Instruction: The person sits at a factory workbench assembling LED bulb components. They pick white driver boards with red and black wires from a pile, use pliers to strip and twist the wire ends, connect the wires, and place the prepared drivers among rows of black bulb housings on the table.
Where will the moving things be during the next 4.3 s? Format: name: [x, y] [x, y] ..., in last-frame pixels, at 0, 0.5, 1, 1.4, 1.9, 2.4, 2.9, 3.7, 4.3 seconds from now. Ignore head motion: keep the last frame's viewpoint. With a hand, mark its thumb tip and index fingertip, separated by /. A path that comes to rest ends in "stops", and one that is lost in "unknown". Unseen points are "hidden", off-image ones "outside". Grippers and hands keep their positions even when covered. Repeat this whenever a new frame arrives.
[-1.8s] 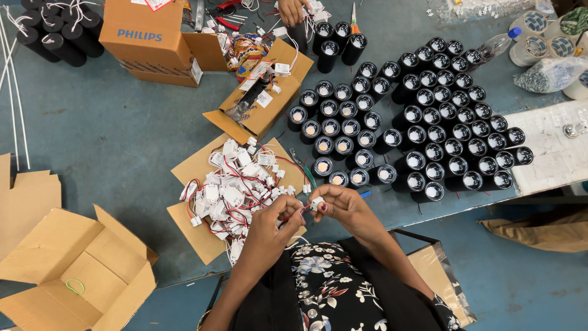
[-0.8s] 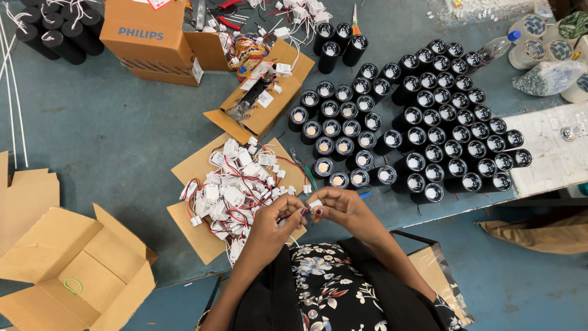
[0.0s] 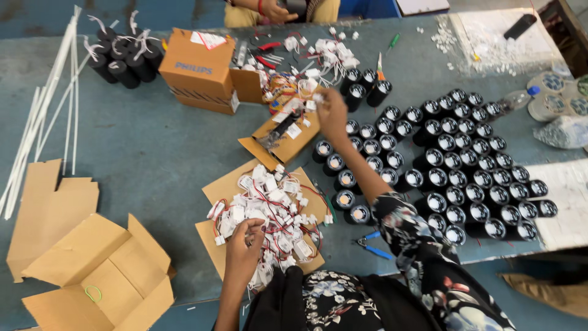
white driver with red and black wires: hidden hidden hidden hidden [298, 185] [304, 235] [290, 273] [286, 276] [283, 275]
blue-handled wire cutters: [371, 245] [371, 245] [364, 241] [367, 244] [370, 249] [373, 248] [348, 247] [345, 253] [343, 252]
left hand: [262, 232]/[262, 223] [243, 235]/[240, 227] [287, 215]/[285, 207] [313, 193]/[315, 184] [304, 157]/[307, 151] [308, 202]/[320, 205] [315, 239]/[324, 248] stops
right hand: [312, 96]/[315, 83] [316, 126]/[316, 119] [364, 234]/[370, 224] [371, 251]/[370, 217] [370, 257]/[372, 230] [373, 251]/[373, 229] [351, 269]/[336, 253] [345, 273]/[335, 265] [344, 270]/[331, 261]

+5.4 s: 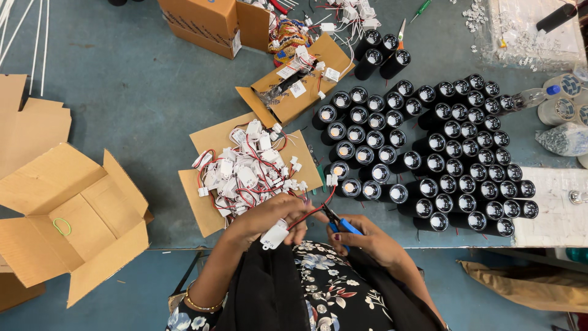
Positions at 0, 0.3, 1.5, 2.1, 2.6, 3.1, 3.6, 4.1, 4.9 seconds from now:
white driver with red and black wires: [275, 234] [278, 232] [279, 234] [278, 227] [282, 227] [278, 226] [288, 216] [269, 209] [142, 134]
blue-handled wire cutters: [340, 223] [342, 223] [341, 225] [340, 220] [338, 221] [345, 210] [327, 212] [318, 209] [322, 211]
left hand: [305, 203]/[321, 221] [298, 188]/[319, 213] [313, 210]/[320, 218] [305, 203]/[315, 207] [313, 210]/[316, 214] [310, 203]/[315, 210] [293, 188]/[301, 186] [264, 182]/[273, 175] [99, 94]/[110, 90]
right hand: [334, 239]/[333, 239] [337, 239]/[336, 239] [333, 245]/[336, 243] [333, 238]/[337, 238] [329, 238]/[332, 239] [334, 225]/[338, 225] [317, 215]/[324, 197] [310, 192]/[311, 187] [311, 179]/[312, 177]

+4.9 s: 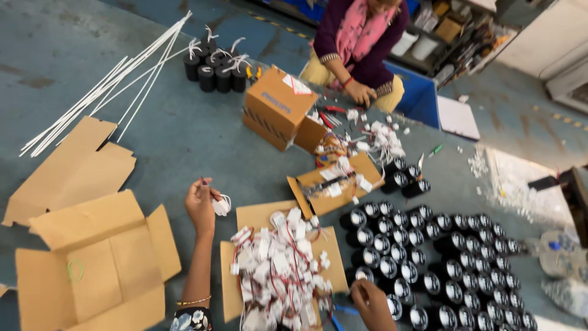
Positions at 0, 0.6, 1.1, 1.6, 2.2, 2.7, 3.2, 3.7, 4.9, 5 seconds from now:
white driver with red and black wires: [221, 206] [200, 167] [207, 174] [211, 174] [209, 172] [206, 168] [215, 163] [287, 278] outside outside
red and yellow wire stripper pliers: hidden hidden hidden hidden [244, 77] [287, 51] [333, 263] [379, 300] [452, 293] [455, 300]
left hand: [204, 167]/[210, 165] [185, 138]/[191, 136] [198, 155]/[203, 152] [205, 159]/[211, 158] [202, 156]/[209, 156] [195, 147]/[200, 145] [190, 132]/[194, 132] [288, 238]/[288, 236] [435, 311]/[422, 313] [440, 316]/[429, 318]
right hand: [348, 282]/[348, 280] [322, 198]/[321, 195] [240, 63]/[243, 62] [237, 84]/[239, 74] [235, 83]/[242, 79] [282, 62]/[289, 63] [329, 272]/[322, 265] [393, 302]/[387, 296] [473, 307]/[495, 293] [467, 311]/[477, 293]

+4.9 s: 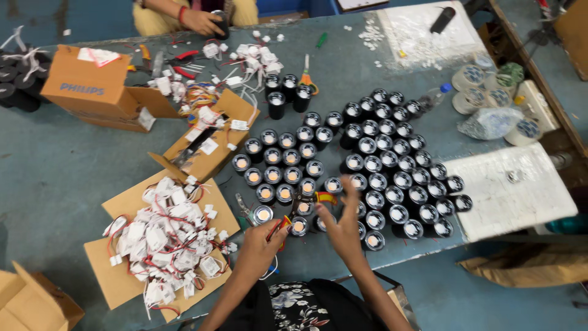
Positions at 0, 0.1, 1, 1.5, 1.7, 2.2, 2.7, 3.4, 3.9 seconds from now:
white driver with red and black wires: [266, 270] [274, 270] [263, 284] [257, 288] [257, 287] [259, 288] [260, 286] [259, 282] [260, 275]
red and yellow wire stripper pliers: [300, 204] [305, 209] [321, 255] [307, 272] [306, 268] [312, 271] [310, 271] [307, 269] [303, 269]
left hand: [286, 229]/[282, 235] [293, 231]/[289, 235] [271, 238]/[274, 238] [267, 245]/[271, 247] [266, 244]/[271, 246] [271, 246]/[275, 250] [274, 244]/[279, 247] [271, 246]/[277, 245] [270, 247]/[274, 242]
right hand: [319, 208]/[339, 183] [314, 214]/[324, 191] [308, 291]/[296, 223] [298, 317]/[287, 239] [300, 308]/[285, 242] [314, 274]/[286, 240] [318, 291]/[285, 245] [314, 298]/[280, 261] [303, 296]/[283, 266]

